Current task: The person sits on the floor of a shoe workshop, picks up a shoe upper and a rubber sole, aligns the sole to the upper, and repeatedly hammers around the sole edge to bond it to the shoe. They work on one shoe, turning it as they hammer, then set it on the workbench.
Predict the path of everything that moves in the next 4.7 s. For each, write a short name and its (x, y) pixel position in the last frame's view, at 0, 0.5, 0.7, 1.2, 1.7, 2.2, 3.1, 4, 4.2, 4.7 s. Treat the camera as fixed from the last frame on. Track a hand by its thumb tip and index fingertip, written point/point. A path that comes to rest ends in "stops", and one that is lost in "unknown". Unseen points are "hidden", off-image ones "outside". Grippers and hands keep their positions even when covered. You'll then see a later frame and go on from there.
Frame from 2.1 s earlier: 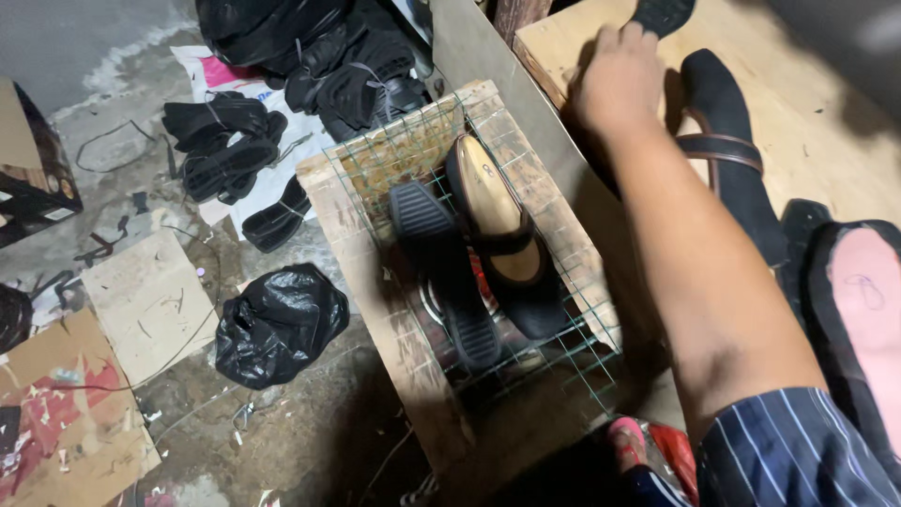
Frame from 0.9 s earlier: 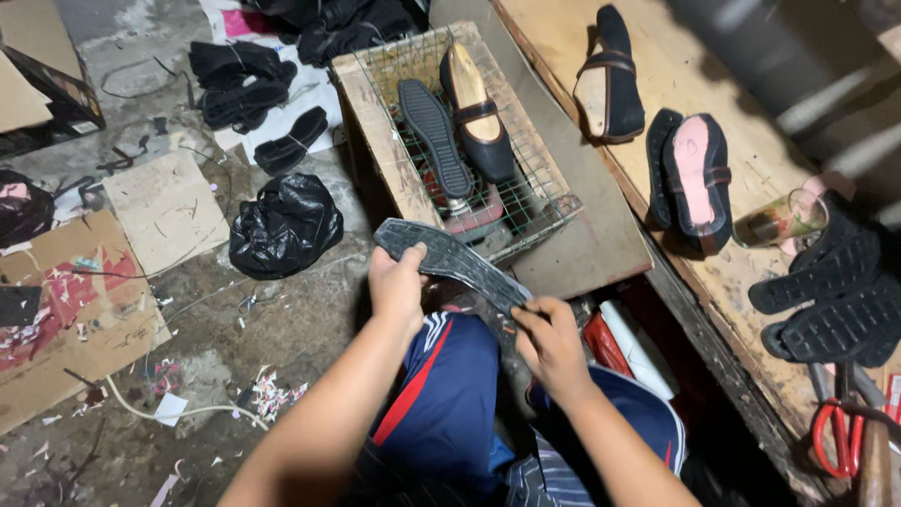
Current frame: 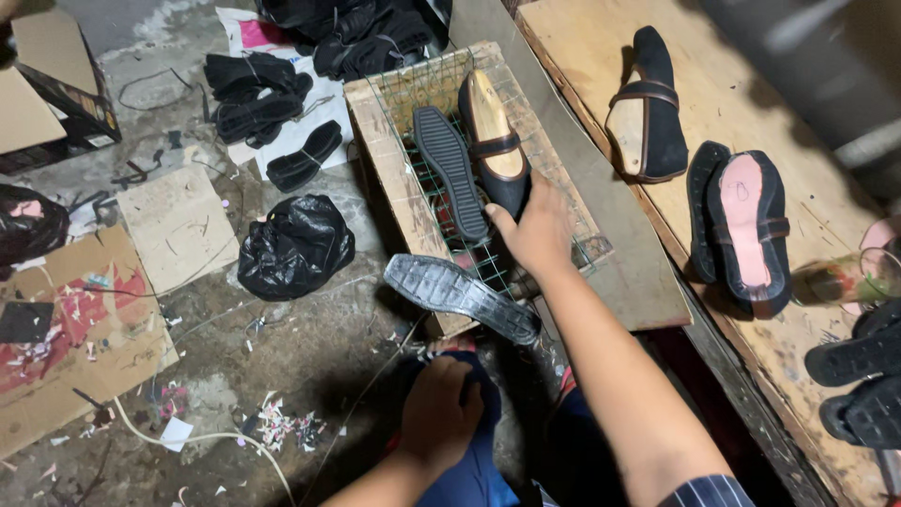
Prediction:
black strap shoe on last: (494, 144) (501, 120) (472, 174) (437, 440) (291, 342) (370, 275) (434, 239) (431, 237) (352, 312) (387, 432)
left hand: (476, 387)/(467, 368) (479, 386)/(467, 363) (460, 382)/(407, 339) (392, 490)/(403, 402) (296, 375)/(296, 359) (386, 288)/(371, 247) (430, 255)/(424, 236) (410, 270)/(408, 244) (355, 327)/(354, 316) (318, 506)/(374, 452)
right hand: (487, 206)/(536, 162) (490, 166)/(530, 137) (499, 252)/(525, 185) (525, 481)/(483, 386) (655, 479)/(670, 462) (674, 499)/(687, 481) (682, 505)/(692, 491) (676, 494)/(689, 478) (599, 484)/(615, 452) outside/(421, 422)

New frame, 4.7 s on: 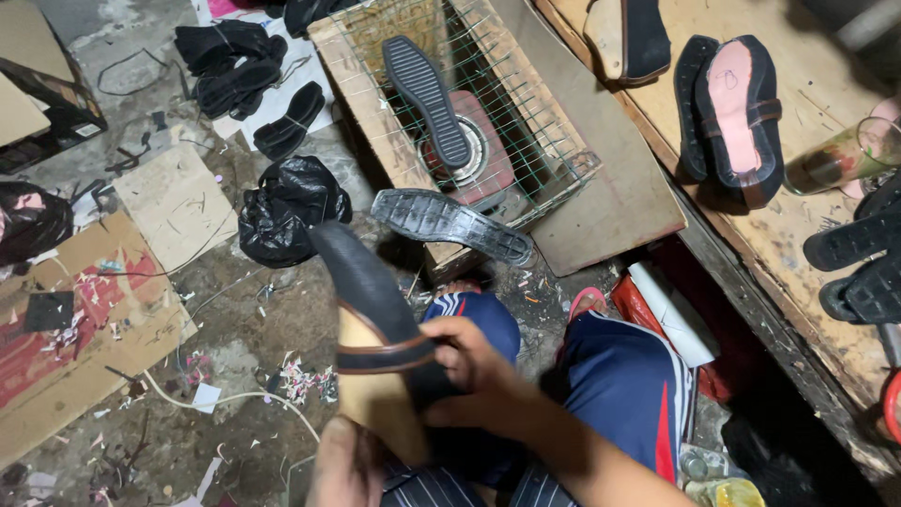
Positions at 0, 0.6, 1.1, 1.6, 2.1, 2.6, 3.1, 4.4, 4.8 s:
black strap shoe on last: (383, 345) (283, 296) (353, 201) (425, 142) (424, 146) (370, 185) (307, 302) (497, 411) (496, 386)
left hand: (326, 414)/(375, 368) (198, 313)/(226, 306) (298, 199)/(319, 209) (358, 152)/(383, 161) (360, 153)/(384, 164) (318, 169)/(343, 177) (208, 302)/(231, 288) (448, 350)/(450, 347) (477, 168)/(450, 149)
right hand: (432, 422)/(416, 336) (568, 350)/(584, 322) (603, 352)/(620, 338) (614, 355)/(627, 345) (618, 357)/(630, 348) (614, 355)/(625, 345) (548, 354)/(532, 330) (549, 463)/(553, 396) (555, 311)/(550, 294)

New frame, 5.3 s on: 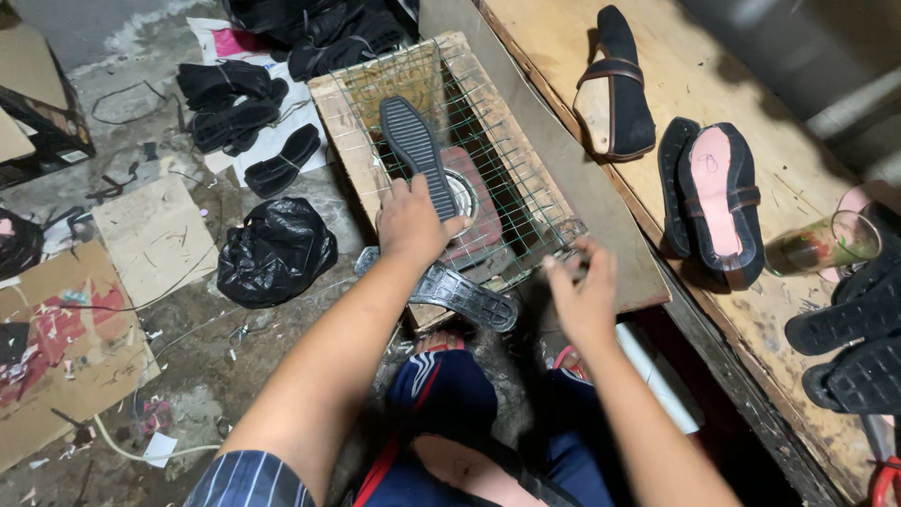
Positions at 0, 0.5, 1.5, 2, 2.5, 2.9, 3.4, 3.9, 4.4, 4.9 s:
black ribbed rubber sole: (418, 158) (418, 160) (419, 161) (419, 161) (419, 161) (419, 161) (419, 161) (419, 161) (410, 148) (269, 251)
black strap shoe on last: (614, 87) (606, 82) (533, 268) (616, 106) (611, 98) stops
black strap shoe with pink underside: (721, 203) (721, 203) (721, 203) (721, 203) (721, 203) (736, 194) (562, 275) (535, 259) (484, 144) (463, 141)
left hand: (473, 223)/(426, 183) (457, 233)/(415, 186) (399, 220)/(411, 222) (419, 372)/(426, 357) (413, 383)/(419, 367) (441, 336)/(447, 321) (526, 289)/(526, 268) (497, 248)/(508, 231) (447, 190)/(416, 169) (292, 256)/(301, 229)
right hand: (548, 259)/(579, 237) (575, 153)/(661, 91) (617, 336)/(567, 301) (581, 157)/(656, 128) (631, 194)/(712, 144) (730, 240)/(780, 242) (588, 371)/(634, 324) (591, 338)/(539, 298) (490, 192)/(514, 143) (478, 192)/(499, 143)

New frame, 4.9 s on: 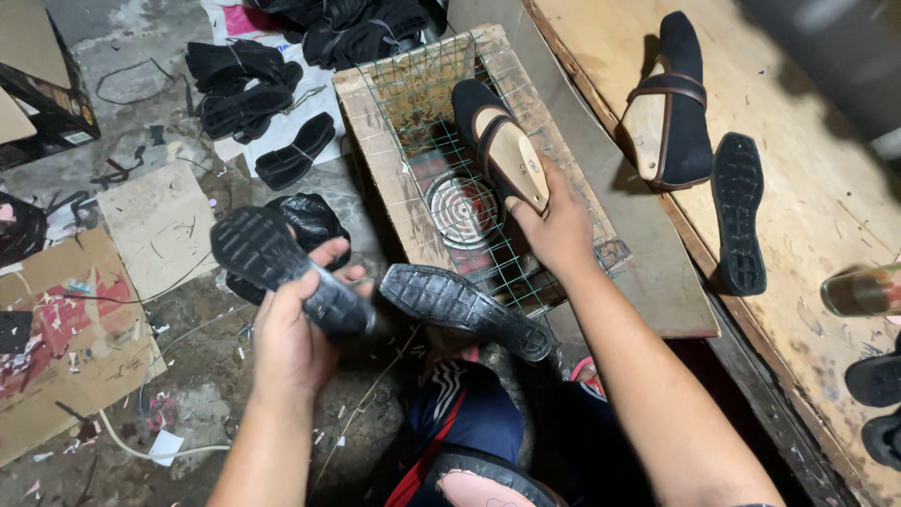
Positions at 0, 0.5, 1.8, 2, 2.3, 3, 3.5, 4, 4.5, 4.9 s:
black ribbed rubber sole: (289, 270) (329, 260) (459, 220) (459, 221) (459, 221) (426, 204) (441, 206) (448, 200) (445, 203) (438, 209)
left hand: (313, 275)/(322, 242) (347, 253)/(337, 230) (460, 225)/(458, 212) (453, 223)/(453, 212) (453, 221)/(456, 213) (411, 203)/(424, 199) (402, 191)/(433, 199) (414, 196)/(439, 200) (411, 193)/(441, 207) (412, 206)/(437, 207)
right hand: (513, 205)/(538, 152) (589, 296)/(620, 256) (592, 382)/(615, 355) (590, 384)/(613, 357) (588, 385)/(611, 357) (582, 390)/(604, 361) (580, 394)/(595, 370) (578, 396)/(592, 372) (571, 396)/(590, 361) (533, 398)/(568, 327)

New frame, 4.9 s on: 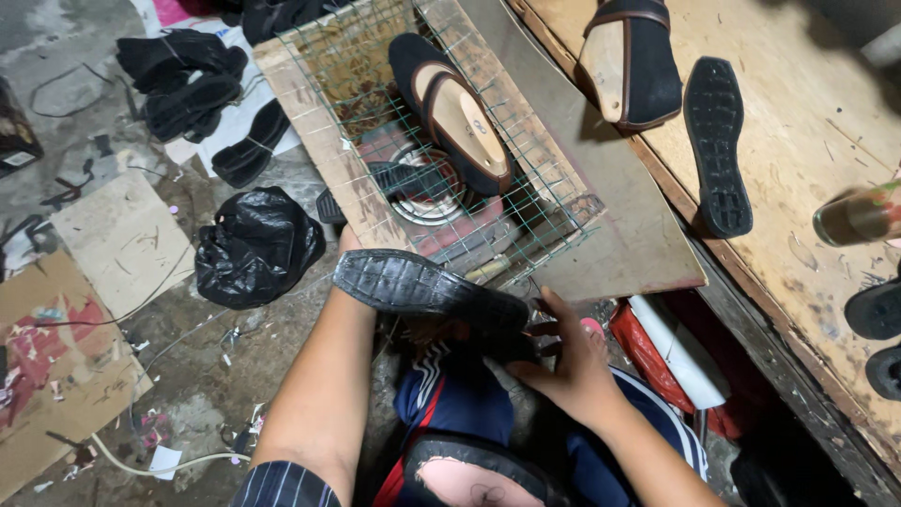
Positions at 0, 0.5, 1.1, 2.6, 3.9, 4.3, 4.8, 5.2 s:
black rubber sole: (428, 289) (561, 242) (373, 93) (405, 144) (399, 134) (392, 145) stops
black ribbed rubber sole: (391, 183) (226, 343) (296, 381) (311, 373) (318, 369) (345, 350) (719, 473) outside
black strap shoe on last: (479, 477) (479, 477) (479, 477) (479, 477) (479, 477) (479, 477) (515, 502) outside
left hand: (365, 183)/(393, 181) (224, 326)/(244, 301) (310, 374)/(330, 356) (312, 378)/(325, 358) (324, 387)/(329, 358) (354, 404)/(373, 356) (460, 460)/(454, 415) (501, 477)/(492, 394)
right hand: (518, 369)/(548, 291) (638, 251)/(624, 229) (376, 121)/(410, 39) (450, 204)/(460, 202) (445, 191)/(437, 194) (405, 403)/(390, 360) outside/(750, 456) outside

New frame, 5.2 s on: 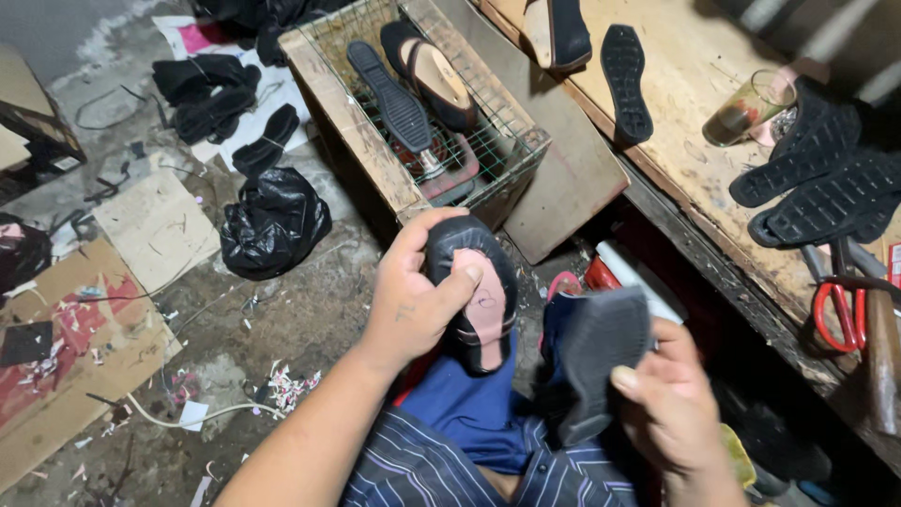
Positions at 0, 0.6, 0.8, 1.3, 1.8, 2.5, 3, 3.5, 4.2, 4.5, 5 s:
black ribbed rubber sole: (598, 359) (492, 343) (486, 338) (479, 332) (476, 330) (464, 313) (425, 265) (413, 270) (524, 348) (526, 354) (534, 345)
black strap shoe on last: (473, 293) (462, 275) (458, 275) (453, 278) (450, 279) (456, 309) (417, 290) (408, 295) (526, 324) (528, 325) (536, 321)
left hand: (473, 276)/(464, 225) (451, 274)/(469, 229) (470, 295)/(466, 233) (474, 294)/(466, 237) (467, 292)/(459, 239) (436, 251)/(427, 216) (368, 206)/(376, 209) (374, 226)/(356, 213) (463, 331)/(443, 298) (463, 350)/(475, 306) (503, 354)/(489, 313)
right hand: (622, 374)/(628, 322) (515, 338)/(513, 311) (510, 332)/(508, 306) (506, 328)/(505, 302) (503, 329)/(502, 301) (490, 339)/(490, 297) (469, 333)/(481, 284) (456, 341)/(469, 290) (612, 393)/(625, 359) (614, 382)/(618, 363) (610, 361)/(613, 348)

